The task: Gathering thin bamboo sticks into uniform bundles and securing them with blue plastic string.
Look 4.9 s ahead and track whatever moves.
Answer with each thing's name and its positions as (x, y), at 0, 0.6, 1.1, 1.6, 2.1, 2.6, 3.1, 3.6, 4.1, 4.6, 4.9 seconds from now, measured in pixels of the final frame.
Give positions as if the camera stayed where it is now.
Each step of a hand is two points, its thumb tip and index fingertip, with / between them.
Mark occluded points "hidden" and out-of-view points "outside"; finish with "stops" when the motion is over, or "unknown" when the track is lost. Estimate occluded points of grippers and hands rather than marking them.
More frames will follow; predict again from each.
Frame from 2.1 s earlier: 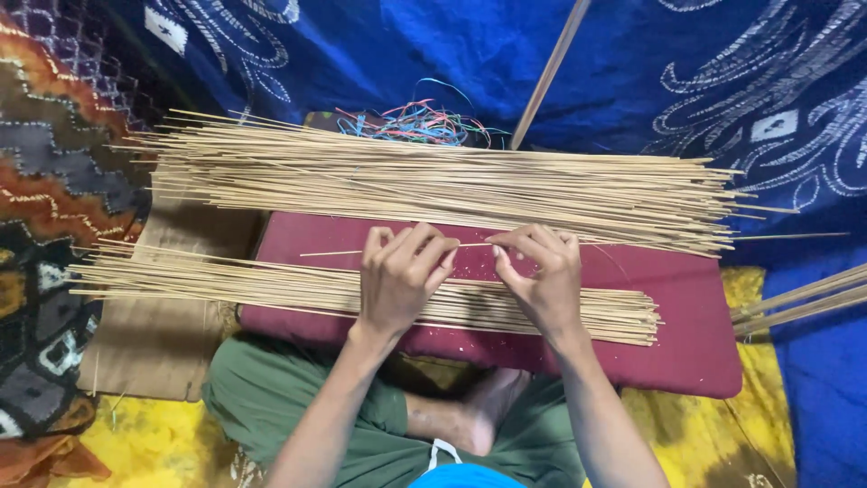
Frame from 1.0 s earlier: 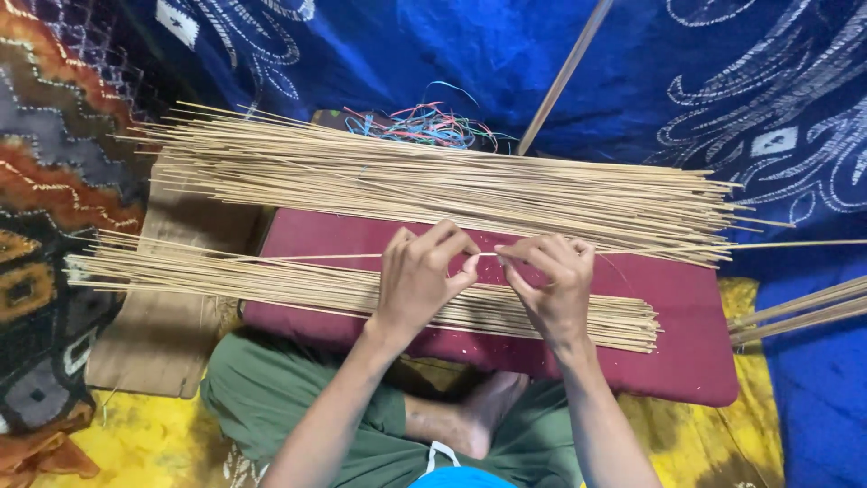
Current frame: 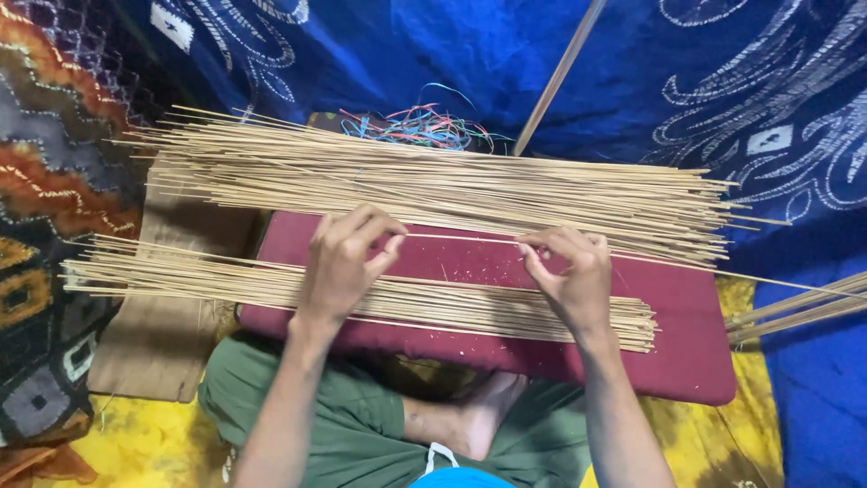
single thin bamboo stick: (596, 252) (562, 243) (565, 243) (569, 251) (573, 255) (576, 256) (512, 264) (547, 266) (480, 252) (358, 270) (367, 273)
left hand: (397, 240)/(404, 235) (423, 250)/(422, 247) (385, 242)/(384, 239) (425, 258)/(425, 250) (369, 256)/(374, 251) (375, 255)/(377, 251) (457, 263)/(458, 262) (399, 249)/(400, 250) (358, 250)/(361, 247) (389, 277)/(395, 273) (421, 302)/(423, 281)
right hand: (523, 249)/(517, 243) (526, 248)/(516, 246) (550, 245)/(544, 247) (537, 252)/(531, 254) (537, 259)/(528, 252) (473, 257)/(467, 251) (478, 265)/(479, 262) (513, 264)/(511, 267) (556, 263)/(550, 255) (558, 293)/(551, 285) (541, 320)/(537, 293)

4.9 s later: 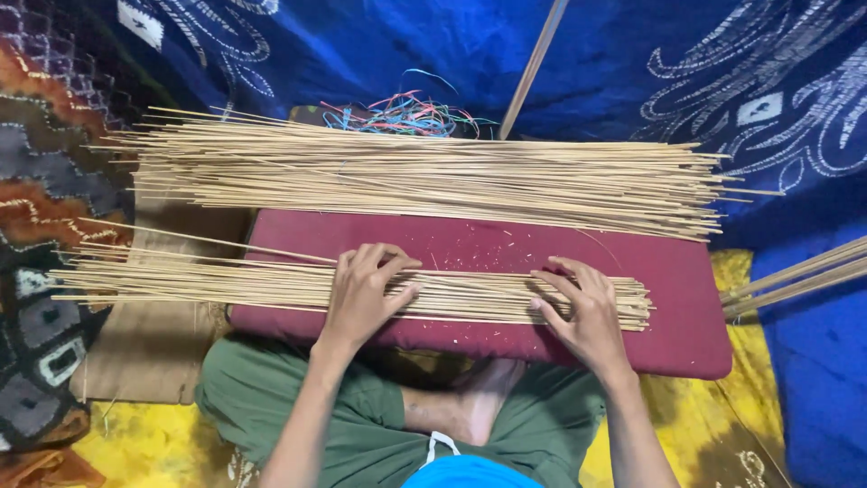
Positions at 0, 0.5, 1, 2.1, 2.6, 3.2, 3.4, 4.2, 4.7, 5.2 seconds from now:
bundle of bamboo sticks: (355, 289) (355, 290) (349, 300) (529, 84) (580, 102) (605, 107) (575, 106) (269, 229) (293, 280) (307, 283)
left hand: (415, 291)/(416, 270) (415, 318)/(416, 274) (417, 318)/(413, 285) (585, 178)/(566, 72) (590, 177)/(583, 162) (625, 195)/(588, 196) (585, 172)/(538, 202) (479, 296)/(495, 238) (445, 292)/(444, 277) (455, 298)/(447, 279)
right hand: (535, 303)/(531, 276) (523, 317)/(525, 280) (530, 319)/(532, 292) (501, 208)/(508, 196) (487, 220)/(489, 205) (477, 248)/(476, 245) (475, 255)/(473, 256) (513, 276)/(525, 273) (494, 299)/(517, 278) (493, 301)/(515, 279)

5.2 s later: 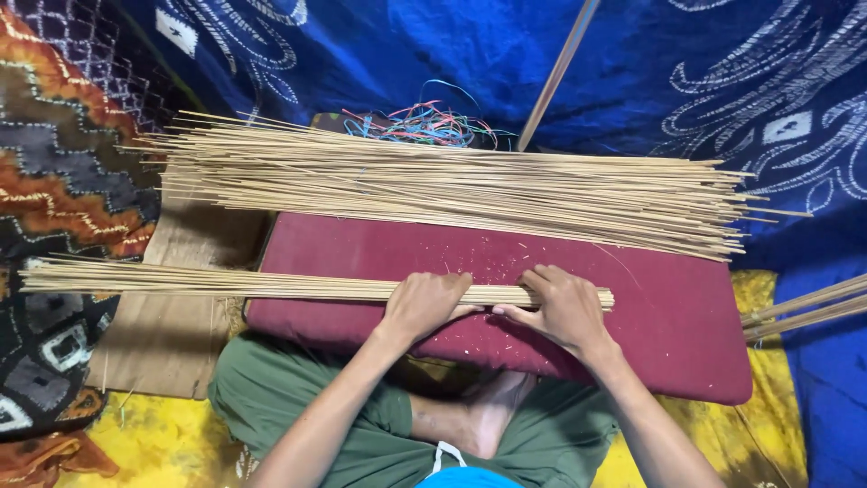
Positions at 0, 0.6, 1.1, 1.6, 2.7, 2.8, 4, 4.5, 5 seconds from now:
bundle of bamboo sticks: (318, 287) (308, 285) stops
blue plastic string: hidden hidden hidden hidden (439, 59) (442, 72) (586, 278) stops
left hand: (464, 307)/(457, 287) (470, 309)/(466, 279) (467, 226)/(461, 203) (440, 103)/(438, 95) (366, 45)/(363, 48) (349, 51)/(347, 56) (474, 327)/(491, 263) (473, 312)/(478, 279) (479, 307)/(477, 278)
right hand: (503, 311)/(526, 290) (501, 307)/(518, 291) (501, 241)/(505, 223) (454, 113)/(449, 90) (512, 89)/(514, 93) (530, 107)/(531, 112) (526, 331)/(521, 276) (522, 319)/(528, 289) (512, 319)/(524, 287)

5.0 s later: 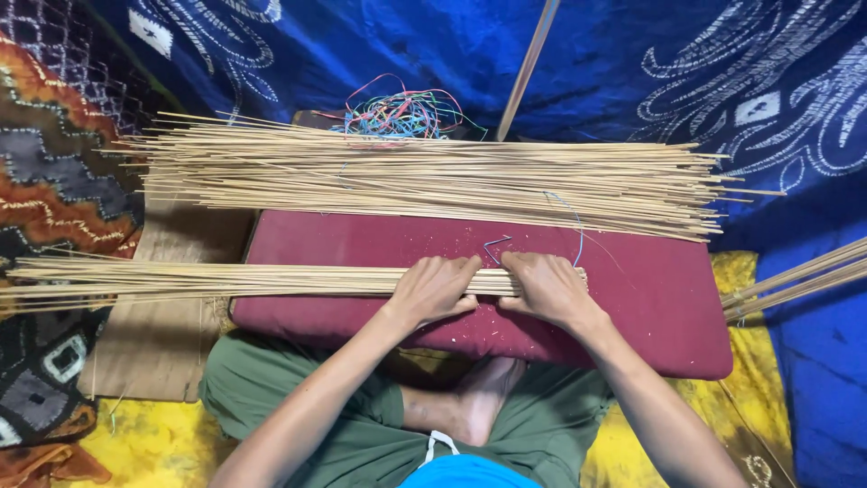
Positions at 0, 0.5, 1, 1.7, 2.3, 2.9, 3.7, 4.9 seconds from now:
bundle of bamboo sticks: (295, 281) (290, 269) (409, 101) (557, 104) (276, 215) (309, 263) (354, 247) (337, 251)
blue plastic string: (574, 258) (574, 258) (572, 249) (518, 241) (605, 250) (601, 261) hidden (539, 250)
left hand: (469, 296)/(466, 268) (455, 278)/(467, 257) (537, 222)/(515, 153) (530, 217)/(494, 251) (508, 298)/(496, 288) (493, 289)/(495, 259) (485, 259)/(505, 225) (537, 277)/(533, 252)
right hand: (502, 308)/(513, 276) (508, 290)/(513, 276) (491, 249)/(506, 256) (482, 248)/(489, 234) (531, 264)/(539, 257) (528, 277)/(536, 275) (608, 247)/(597, 227) (532, 271)/(523, 270)

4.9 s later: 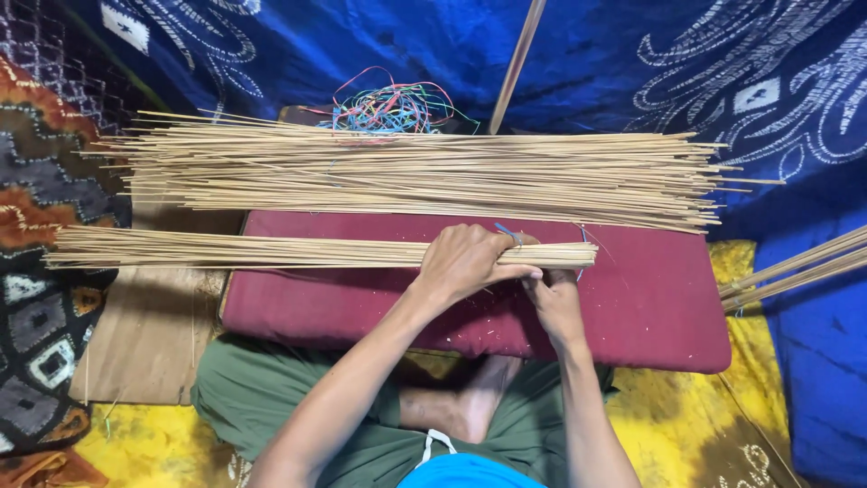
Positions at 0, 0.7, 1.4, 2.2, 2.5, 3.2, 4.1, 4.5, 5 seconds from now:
bundle of bamboo sticks: (322, 252) (325, 246) (343, 241) (358, 226) (349, 219) (348, 223) (359, 227) (331, 223) (318, 225)
left hand: (530, 273)/(525, 247) (524, 276)/(523, 253) (521, 278)/(517, 255) (526, 267)/(529, 231) (520, 248)/(518, 218) (529, 272)/(516, 245) (532, 258)/(522, 240) (528, 267)/(511, 258) (521, 261)/(519, 246)
right hand: (526, 266)/(517, 265) (550, 274)/(542, 280) (540, 221)/(528, 231) (541, 289)/(532, 270) (521, 317)/(514, 293) (547, 324)/(536, 315) (550, 266)/(551, 287) (542, 304)/(540, 302) (557, 258)/(560, 262)

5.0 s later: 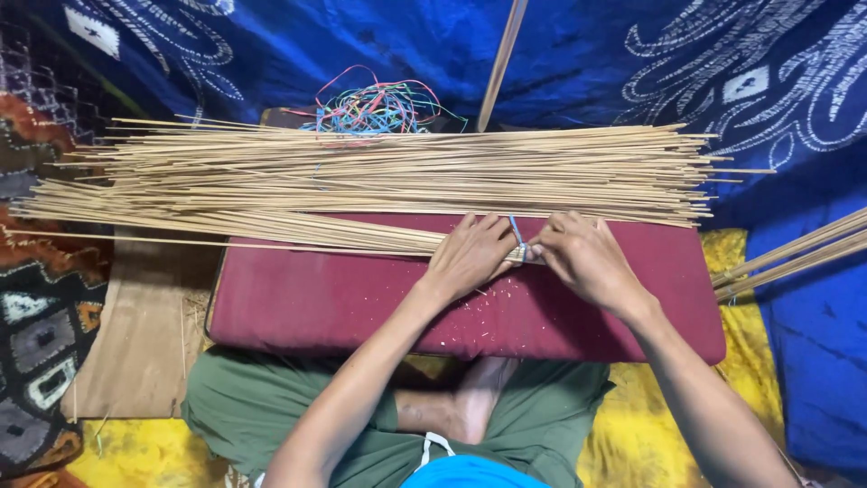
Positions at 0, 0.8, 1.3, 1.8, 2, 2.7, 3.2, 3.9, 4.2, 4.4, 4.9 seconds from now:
bundle of bamboo sticks: (301, 230) (284, 237) stops
blue plastic string: (522, 249) (512, 255) (511, 281) (517, 277) (516, 275) (511, 268) (516, 281) (515, 273) (521, 271) (519, 275) (518, 279)
left hand: (509, 258)/(506, 244) (514, 260)/(506, 261) (514, 262)/(506, 268) (514, 265)/(520, 263) (515, 267)/(516, 267) (515, 264)/(506, 262) (524, 308)/(512, 297) (514, 278)/(519, 261) (514, 274)/(515, 267) stops
right hand: (545, 255)/(548, 259) (517, 282)/(516, 281) (518, 275)/(520, 278) (529, 263)/(528, 267) (529, 267)/(529, 268) (522, 273)/(523, 269) (528, 282)/(530, 276) (528, 271)/(541, 285) (535, 265)/(541, 279) (533, 269)/(539, 277) (519, 274)/(526, 273)

